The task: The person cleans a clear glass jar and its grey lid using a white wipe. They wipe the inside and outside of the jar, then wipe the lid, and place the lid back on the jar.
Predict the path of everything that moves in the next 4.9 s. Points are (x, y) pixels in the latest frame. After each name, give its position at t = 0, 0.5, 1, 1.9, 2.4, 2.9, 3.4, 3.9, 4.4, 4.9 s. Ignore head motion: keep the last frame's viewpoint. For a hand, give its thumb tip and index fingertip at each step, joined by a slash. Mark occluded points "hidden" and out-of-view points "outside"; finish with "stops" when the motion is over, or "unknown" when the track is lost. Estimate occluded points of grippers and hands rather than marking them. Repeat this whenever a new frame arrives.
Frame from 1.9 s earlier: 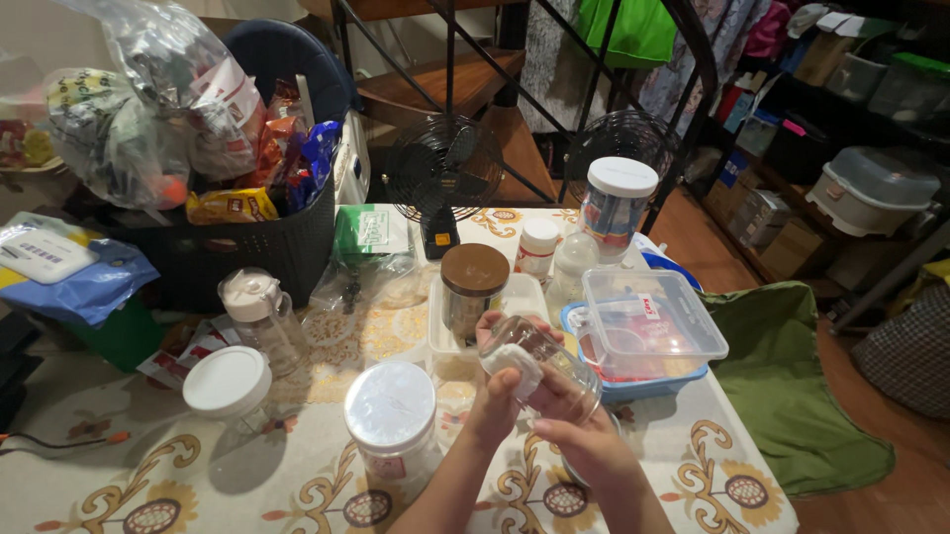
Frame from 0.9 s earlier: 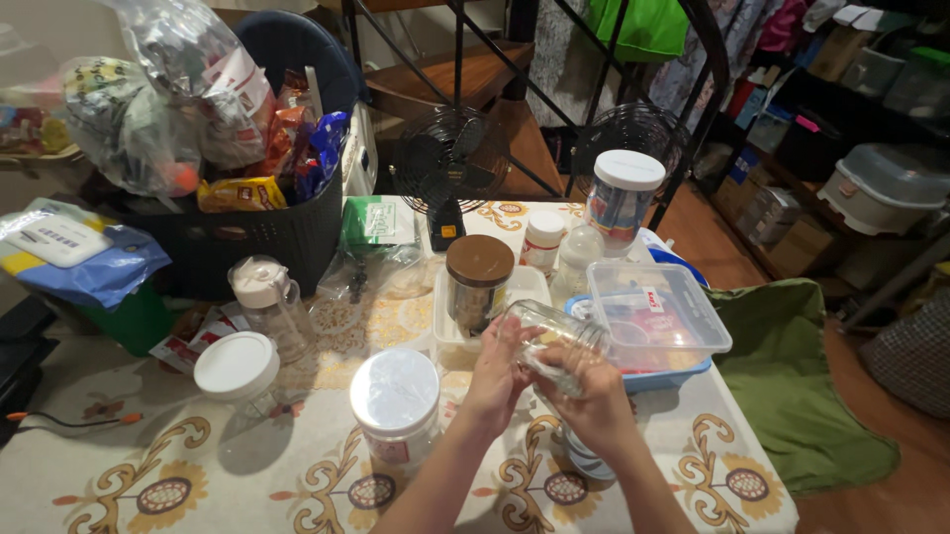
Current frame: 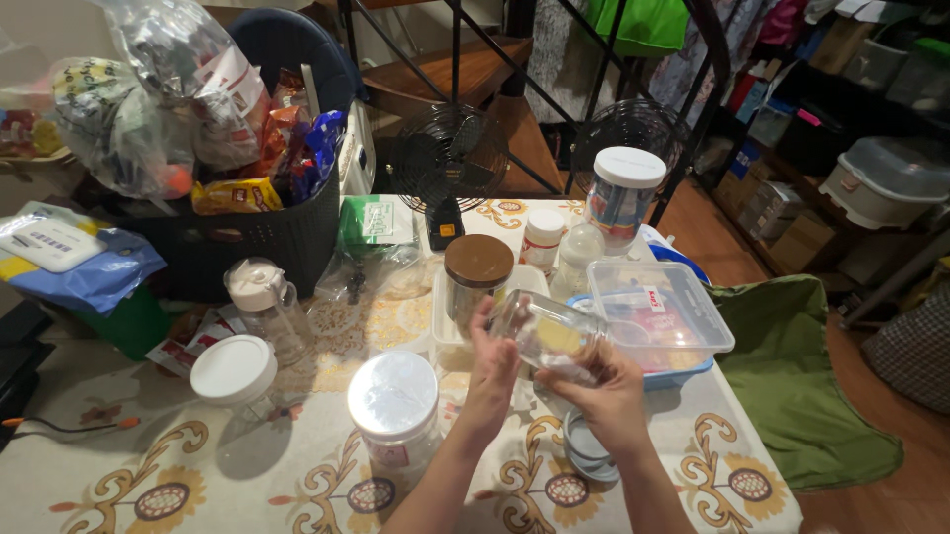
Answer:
clear glass jar: (548, 332) (536, 341) (521, 337) (522, 338) (539, 341) (545, 352) (524, 336) (519, 337) (527, 347) (524, 345)
white wipe: (564, 368) (533, 387) (530, 367) (510, 356) (542, 365) (528, 381) (531, 370) (528, 362) (521, 371) (519, 362)
left hand: (506, 344)/(493, 299) (513, 334)/(520, 322) (495, 338)/(475, 309) (482, 345)/(468, 303) (512, 329)/(507, 318) (513, 343)/(499, 316) (491, 329)/(474, 313) (470, 326)/(500, 323) (503, 334)/(518, 325) (498, 341)/(505, 317)
right hand: (550, 382)/(560, 361) (532, 404)/(506, 365) (526, 383)/(528, 357) (532, 387)/(512, 335) (542, 382)/(542, 364) (538, 417)/(519, 332) (532, 390)/(538, 375) (543, 388)/(519, 368) (531, 410)/(513, 350) (525, 396)/(522, 342)

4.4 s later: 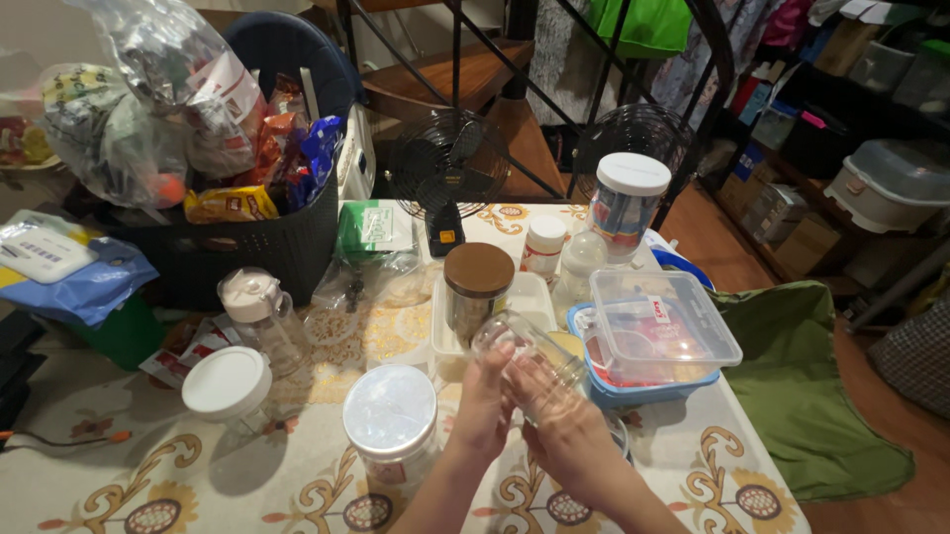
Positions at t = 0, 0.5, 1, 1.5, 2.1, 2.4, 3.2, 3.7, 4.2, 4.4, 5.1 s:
clear glass jar: (528, 360) (525, 359) (524, 364) (545, 383) (555, 400) (554, 393) (524, 397) (537, 366) (549, 372) (555, 381) (548, 381)
white wipe: (522, 386) (521, 377) (577, 391) (612, 381) (594, 357) (589, 348) (563, 388) (547, 360) hidden hidden hidden
left hand: (504, 347)/(520, 337) (498, 355)/(507, 329) (500, 364)/(485, 314) (543, 434)/(522, 362) (552, 454)/(546, 404) (545, 440)/(575, 421) (512, 418)/(499, 374) (551, 411)/(514, 333) (572, 419)/(545, 361) (567, 433)/(558, 374) (567, 421)/(531, 346)
right hand: (533, 426)/(514, 364) (527, 413)/(524, 355) (587, 386)/(582, 380) (625, 359)/(613, 369) (609, 347)/(574, 349) (593, 336)/(581, 371) (571, 377)/(567, 392) (553, 333)/(551, 349) (546, 358)/(562, 367) (562, 364)/(573, 377) (555, 345)/(555, 354)

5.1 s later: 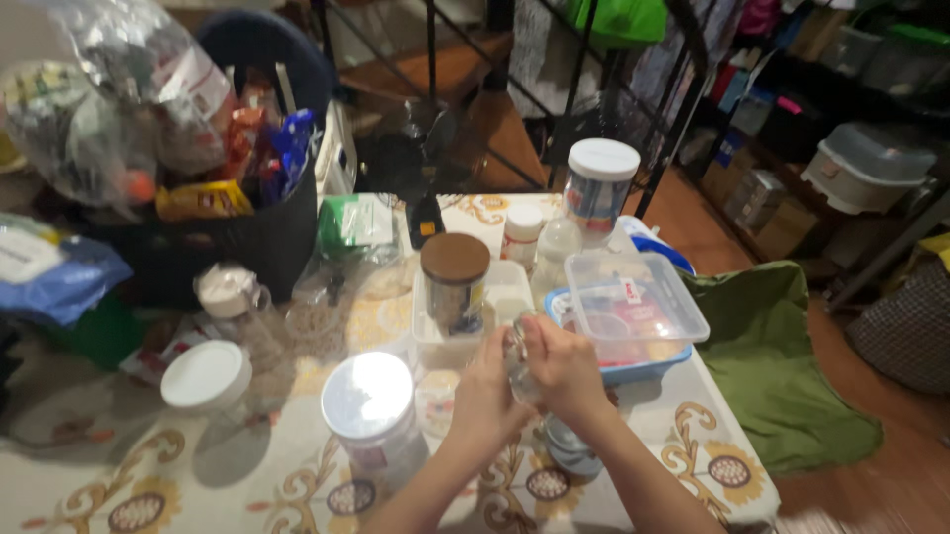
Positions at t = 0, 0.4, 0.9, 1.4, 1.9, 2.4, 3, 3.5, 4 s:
clear glass jar: (522, 360) (515, 362) (519, 367) (514, 372) (527, 405) (548, 440) (526, 347) (496, 337) (491, 346)
white wipe: hidden hidden (529, 353) (530, 364) (564, 351) (565, 335) (566, 346) (510, 336) (581, 380)
left hand: (542, 399)/(506, 328) (541, 405)/(520, 361) (537, 408)/(511, 340) (534, 422)/(532, 363) (500, 407)/(569, 396) (571, 472)/(580, 442) (560, 408)/(522, 324) (482, 337)/(500, 323) (499, 358)/(480, 321)
right hand: (527, 325)/(529, 335) (518, 349)/(527, 358) (537, 337)/(534, 351) (530, 350)/(538, 365) (595, 320)/(551, 354) (584, 309)/(560, 335) (559, 337)/(565, 330) (538, 373)/(517, 337) (599, 391)/(602, 374)

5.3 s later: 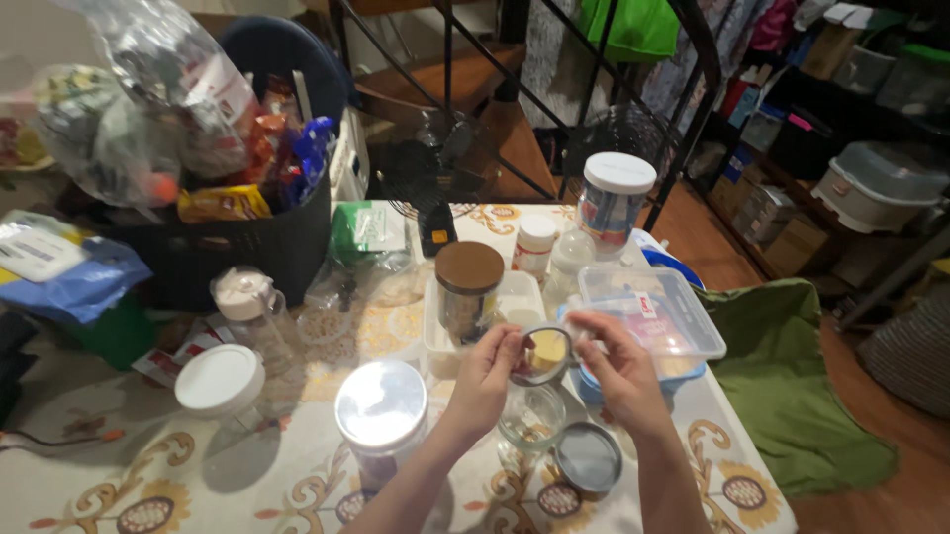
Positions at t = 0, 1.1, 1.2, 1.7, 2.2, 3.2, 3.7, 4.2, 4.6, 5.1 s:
white wipe: (583, 341) (582, 335) (574, 341) (592, 353) (654, 369) (640, 362) (515, 357) (523, 361) (539, 381) (540, 393)
grey ring lid: (540, 355) (509, 338) (511, 340) (544, 365) (626, 386) (580, 385) (516, 383) (521, 393) (525, 397) (534, 399)
left hand: (514, 337)/(528, 346) (523, 387)/(532, 367) (521, 390)/(535, 368) (537, 352)/(503, 310) (601, 369)/(595, 345) (547, 367)/(547, 344) (493, 385)/(508, 341) (498, 381)/(516, 341) (495, 383)/(523, 341) (506, 391)/(530, 359)
right hand: (584, 344)/(574, 324) (593, 339)/(598, 320) (581, 348)/(585, 329) (596, 363)/(604, 353) (658, 379)/(674, 376) (655, 365)/(664, 358) (519, 381)/(524, 355) (524, 388)/(533, 370) (537, 400)/(553, 389) (548, 373)/(554, 372)

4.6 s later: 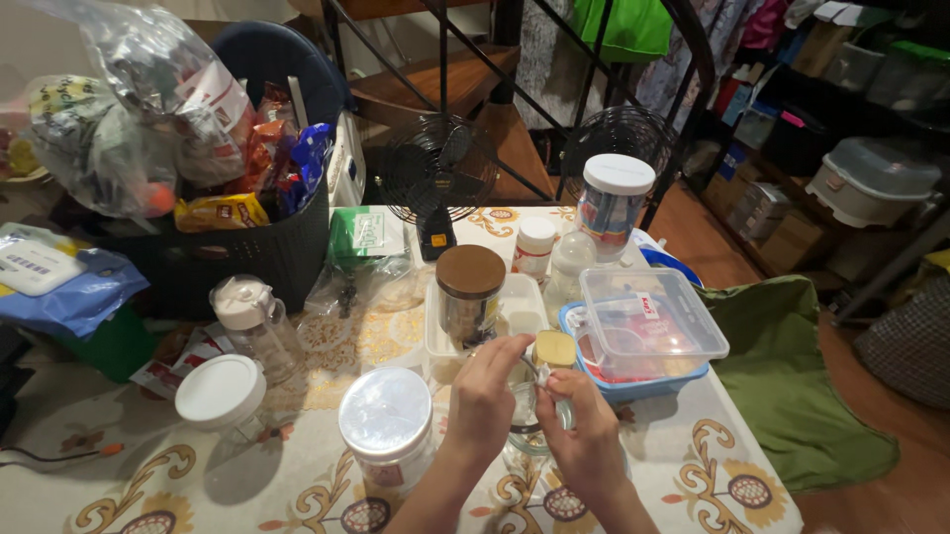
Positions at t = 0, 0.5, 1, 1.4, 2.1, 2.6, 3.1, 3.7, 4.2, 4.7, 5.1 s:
white wipe: (543, 377) (544, 388) (559, 404) (560, 407) (556, 407) (564, 384) (529, 414) (549, 384) (546, 357) (544, 393) (544, 388)
grey ring lid: (531, 393) (539, 392) (545, 392) (542, 396) (541, 388) (553, 385) (538, 378) (551, 366) (540, 385) (529, 370) (535, 388)
left hand: (499, 379)/(526, 337) (510, 387)/(534, 354) (525, 371)/(547, 346) (512, 374)/(544, 336) (524, 361)/(535, 332) (539, 354)/(547, 331) (491, 363)/(480, 338) (477, 373)/(485, 372) (527, 367)/(536, 333) (506, 335)/(510, 306) (516, 357)/(535, 334)
right hand: (541, 395)/(557, 384) (551, 368)/(558, 367) (565, 390)/(578, 389) (560, 407)/(579, 405) (556, 397)/(568, 401) (568, 379)/(585, 384) (532, 422)/(544, 423) (546, 396)/(555, 396) (553, 364)/(560, 363) (542, 375)/(554, 370) (544, 378)/(551, 378)

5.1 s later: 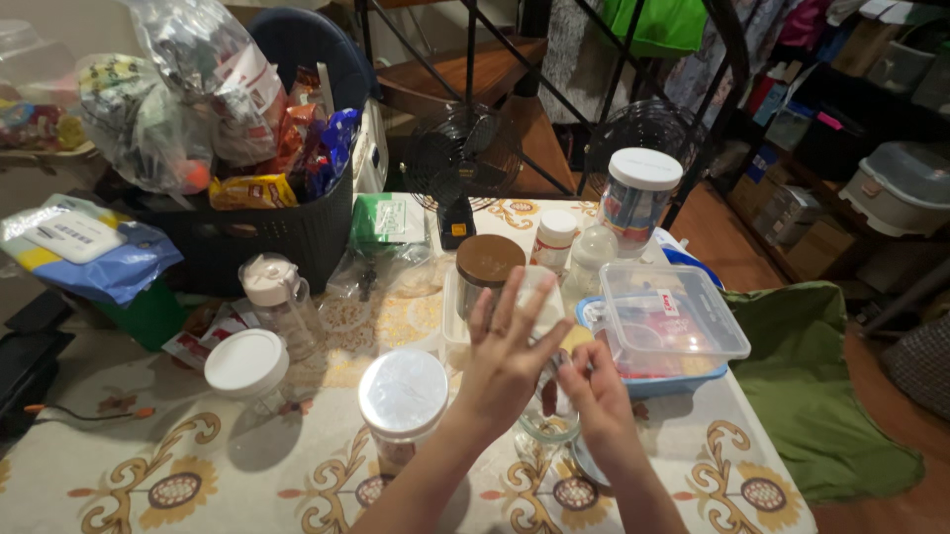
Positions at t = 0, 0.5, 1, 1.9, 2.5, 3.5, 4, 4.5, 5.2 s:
clear glass jar: (546, 423) (546, 423) (546, 423) (546, 423) (546, 423) (550, 421) (633, 378) (601, 371) (581, 389)
white wipe: (566, 380) (560, 402) (568, 359) (611, 373) hidden hidden hidden hidden hidden
grey ring lid: (557, 378) (544, 364) (559, 374) (556, 378) (569, 374) (529, 367) (538, 370) (543, 374) (555, 382)
left hand: (541, 346)/(561, 325) (529, 330)/(543, 322) (562, 348)/(565, 323) (560, 341)/(538, 276) (575, 343)/(589, 303) (506, 328)/(511, 362) (505, 334)/(545, 345) (509, 333)/(552, 324) (519, 339)/(578, 351)
right hand: (565, 369)/(573, 370) (561, 402)/(576, 397) (574, 374)/(586, 371) (619, 347)/(616, 333) (704, 363)/(708, 371) (530, 453)/(557, 368) (655, 392)/(659, 323) (590, 393)/(631, 325) (539, 415)/(612, 346)

